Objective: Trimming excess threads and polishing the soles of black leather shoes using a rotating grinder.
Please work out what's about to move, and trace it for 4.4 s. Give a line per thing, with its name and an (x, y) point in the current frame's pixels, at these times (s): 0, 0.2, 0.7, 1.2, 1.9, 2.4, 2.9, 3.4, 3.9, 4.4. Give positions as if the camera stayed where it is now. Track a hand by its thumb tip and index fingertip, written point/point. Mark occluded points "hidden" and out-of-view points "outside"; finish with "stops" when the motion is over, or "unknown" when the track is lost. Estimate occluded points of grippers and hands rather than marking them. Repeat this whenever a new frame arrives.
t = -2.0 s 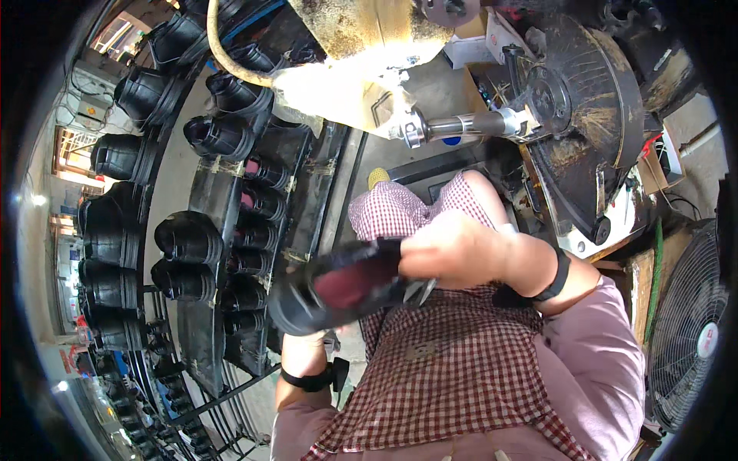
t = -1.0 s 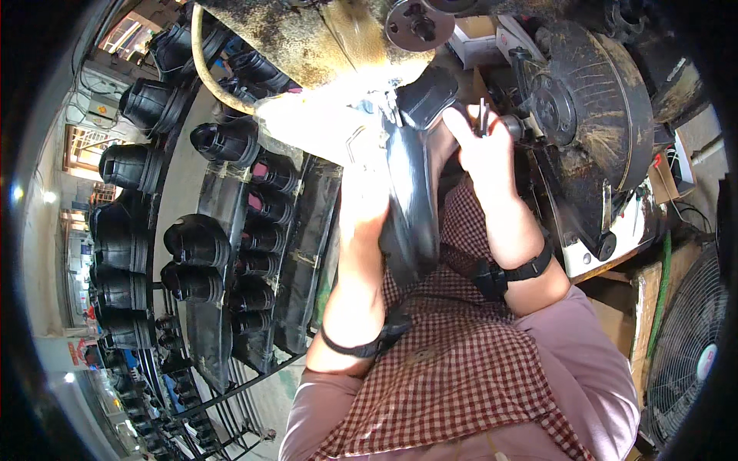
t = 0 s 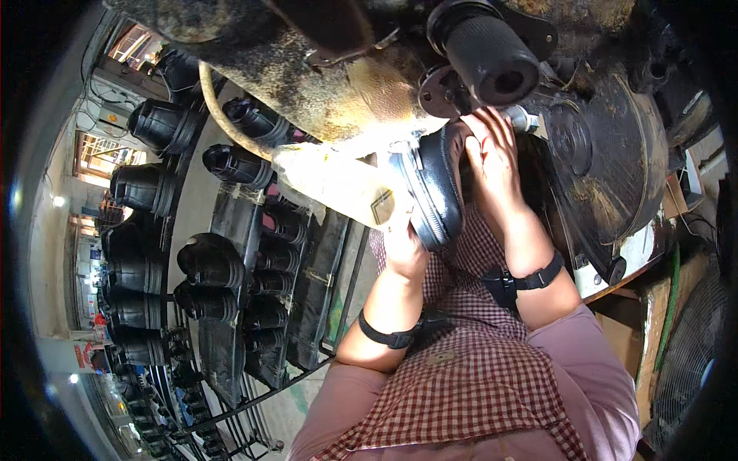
black leather shoe: (434, 187) (433, 184) (436, 181) (450, 205) (464, 239) (458, 224) (450, 201) (333, 226) (338, 241) (309, 263)
left hand: (395, 190)/(396, 151) (407, 196)/(391, 147) (381, 162)/(405, 142) (389, 148)/(395, 137) (452, 282)/(406, 214) (403, 223)/(376, 172) (367, 176)/(372, 152) (350, 257)/(298, 230) (325, 276)/(304, 235) (300, 309)/(298, 249)
right hand: (470, 138)/(464, 109) (472, 135)/(466, 109) (476, 140)/(469, 122) (487, 185)/(488, 175) (497, 199)/(491, 170) (512, 203)/(494, 174) (526, 193)/(503, 171) (469, 230)/(481, 214) (398, 242)/(406, 229) (397, 268)/(389, 255)

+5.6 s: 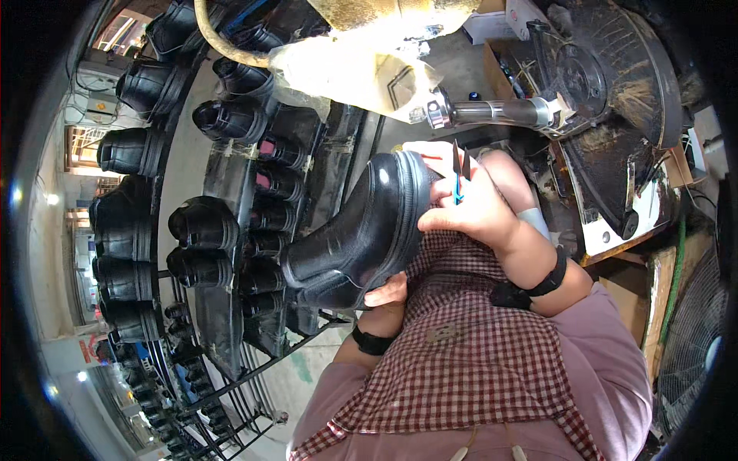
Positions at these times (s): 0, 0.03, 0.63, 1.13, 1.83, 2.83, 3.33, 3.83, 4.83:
black leather shoe: (360, 236) (357, 235) (278, 237) (217, 185) stops
black leather shoe: (228, 120) (228, 120) (228, 120) (228, 120) (227, 139) (420, 143) (442, 122) (452, 110) (456, 167)
blue-handled thread snips: (459, 175) (459, 175) (454, 188) (485, 173) (465, 163) (522, 111) (513, 143) (524, 128) hidden
left hand: (345, 261)/(370, 229) (343, 267)/(368, 235) (261, 260)/(267, 223) (231, 205)/(238, 178) (284, 107)/(276, 131) (356, 163)/(325, 131) (386, 135)/(388, 115) (382, 95)/(386, 76) (452, 247)/(402, 159)
right hand: (419, 231)/(408, 153) (417, 227)/(408, 151) (435, 211)/(434, 205) (472, 184)/(458, 180) (445, 166)/(440, 176) (496, 115)/(499, 68) (462, 161)/(467, 135) (472, 135)/(476, 114) (512, 104)/(497, 97)

